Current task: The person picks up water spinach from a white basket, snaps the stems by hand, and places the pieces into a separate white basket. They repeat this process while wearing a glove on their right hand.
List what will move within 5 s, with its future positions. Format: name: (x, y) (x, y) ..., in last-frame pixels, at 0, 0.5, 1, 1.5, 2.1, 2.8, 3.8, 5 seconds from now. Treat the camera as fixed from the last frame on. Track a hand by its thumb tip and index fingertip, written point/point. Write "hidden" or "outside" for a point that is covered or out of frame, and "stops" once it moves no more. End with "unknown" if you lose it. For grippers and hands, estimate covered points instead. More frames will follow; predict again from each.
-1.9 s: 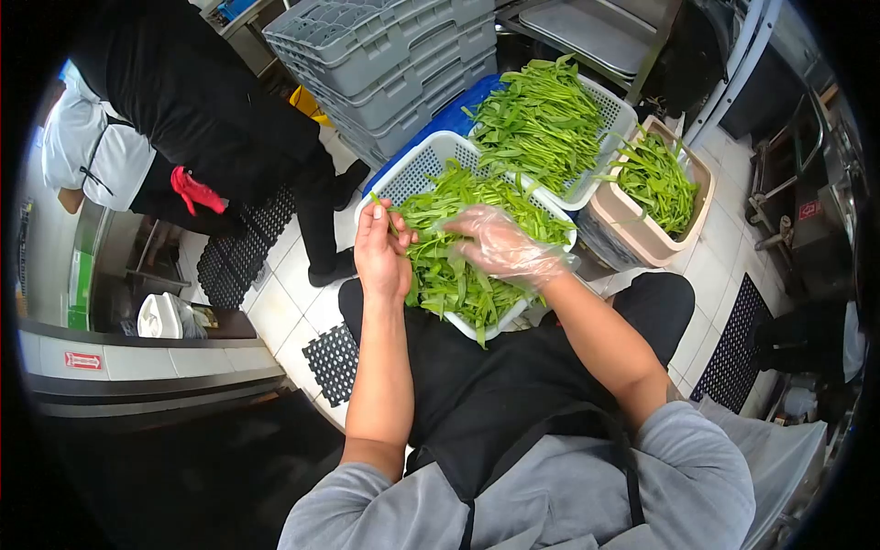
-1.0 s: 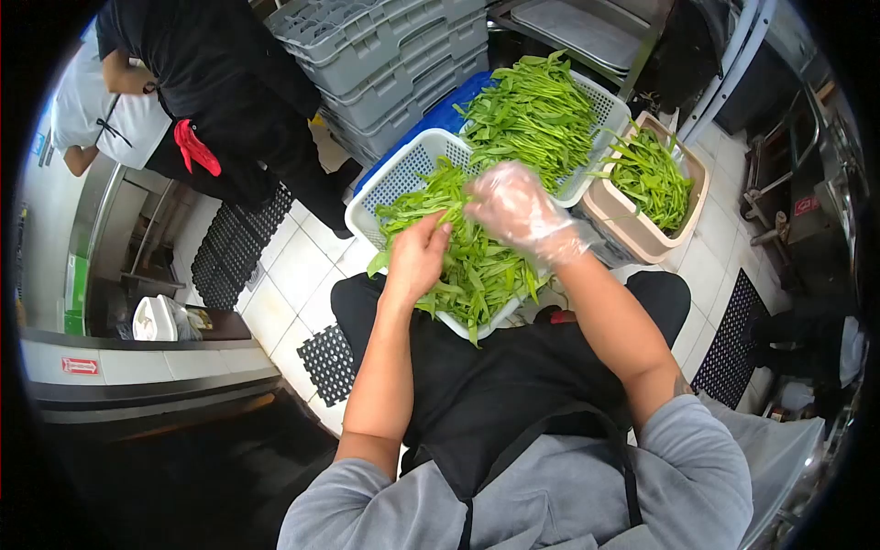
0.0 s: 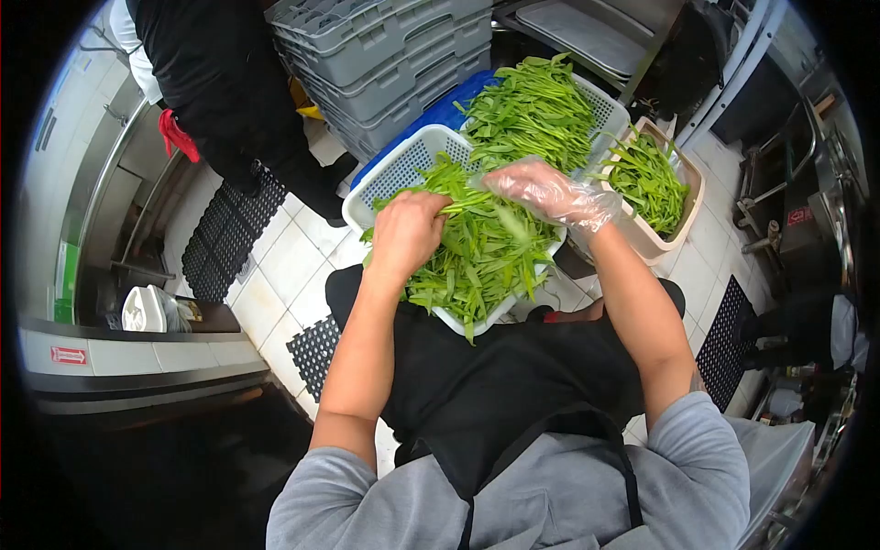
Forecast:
bunch of water spinach: (410, 220) (422, 221) (424, 220) (388, 257) (375, 286) (400, 208) (420, 218) (378, 286)
left hand: (441, 216)/(446, 202) (468, 222)/(463, 209) (470, 222)/(463, 213) (446, 244)/(435, 246) (371, 251)/(376, 262) (446, 191)/(443, 168) (452, 222)/(465, 188) (392, 268)/(379, 272)
right hand: (501, 199)/(487, 187) (492, 209)/(484, 199) (493, 222)/(488, 210) (483, 224)/(490, 226) (474, 190)/(476, 186) (494, 159)/(493, 151) (509, 192)/(508, 178) (467, 196)/(480, 189)

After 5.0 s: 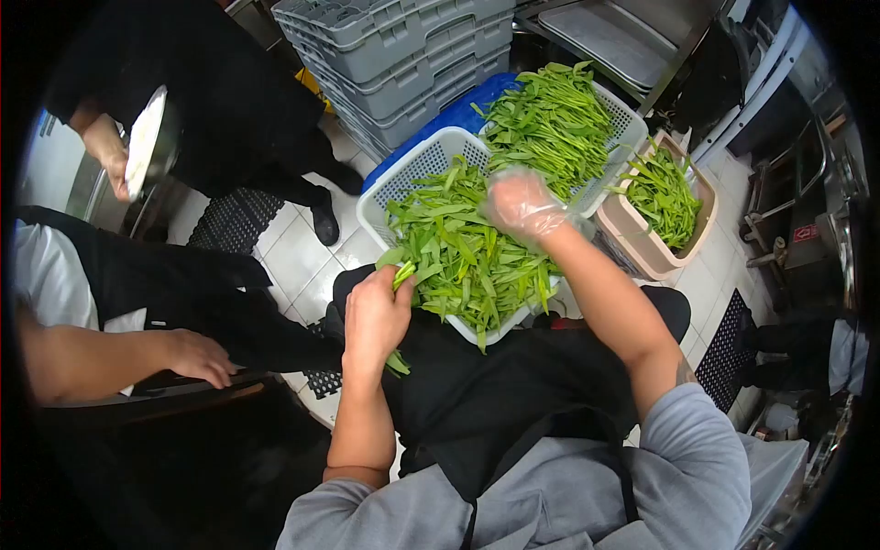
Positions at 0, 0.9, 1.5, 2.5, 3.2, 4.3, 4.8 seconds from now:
bunch of water spinach: (395, 296) (438, 228) (443, 228) (392, 286) (421, 238) (446, 236) (441, 227)
left hand: (410, 278)/(396, 281) (480, 229)/(479, 213) (474, 229)/(477, 210) (401, 264)/(392, 264) (437, 216)/(432, 202) (491, 238)/(499, 217) (453, 176)/(454, 173)
right hand: (487, 204)/(499, 197) (530, 228)/(529, 211) (512, 228)/(511, 226) (516, 221)/(519, 221) (511, 173)/(507, 165) (536, 229)/(528, 220) (541, 195)/(543, 192)

